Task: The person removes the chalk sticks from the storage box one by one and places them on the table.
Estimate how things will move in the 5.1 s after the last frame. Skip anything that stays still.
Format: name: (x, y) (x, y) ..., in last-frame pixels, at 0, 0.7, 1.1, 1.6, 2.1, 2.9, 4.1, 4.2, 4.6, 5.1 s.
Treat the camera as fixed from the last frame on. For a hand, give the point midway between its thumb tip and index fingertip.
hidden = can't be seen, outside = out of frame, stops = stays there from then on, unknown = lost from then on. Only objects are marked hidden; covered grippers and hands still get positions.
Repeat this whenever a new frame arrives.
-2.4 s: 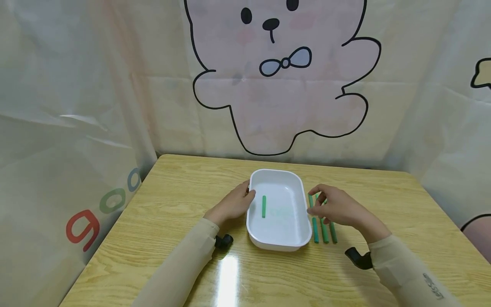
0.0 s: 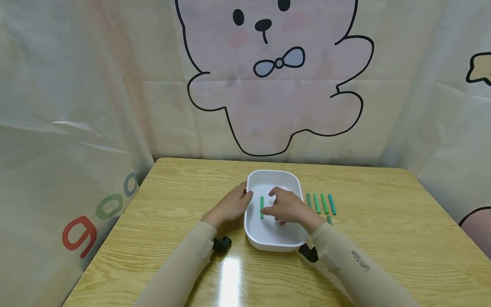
green chalk stick: (262, 207) (262, 207) (262, 207) (265, 209) (267, 211) (272, 211) (288, 203) (290, 202) (296, 202) (304, 201)
right hand: (269, 205) (264, 206) (263, 208) (266, 209) (267, 212) (272, 210) (289, 202) (291, 201) (297, 200) (306, 199)

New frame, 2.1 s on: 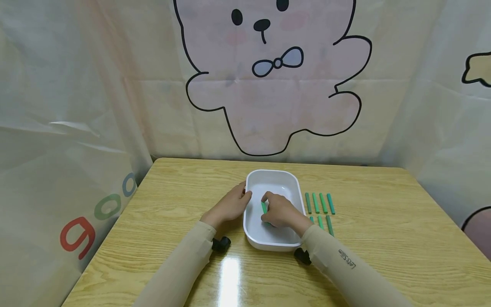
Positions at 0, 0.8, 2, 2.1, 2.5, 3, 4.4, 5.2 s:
green chalk stick: (265, 211) (270, 211) (287, 203) (288, 202) (294, 202) (303, 201) (329, 215) (334, 223)
right hand: (266, 211) (271, 210) (288, 202) (289, 201) (295, 200) (305, 199) (331, 214) (336, 222)

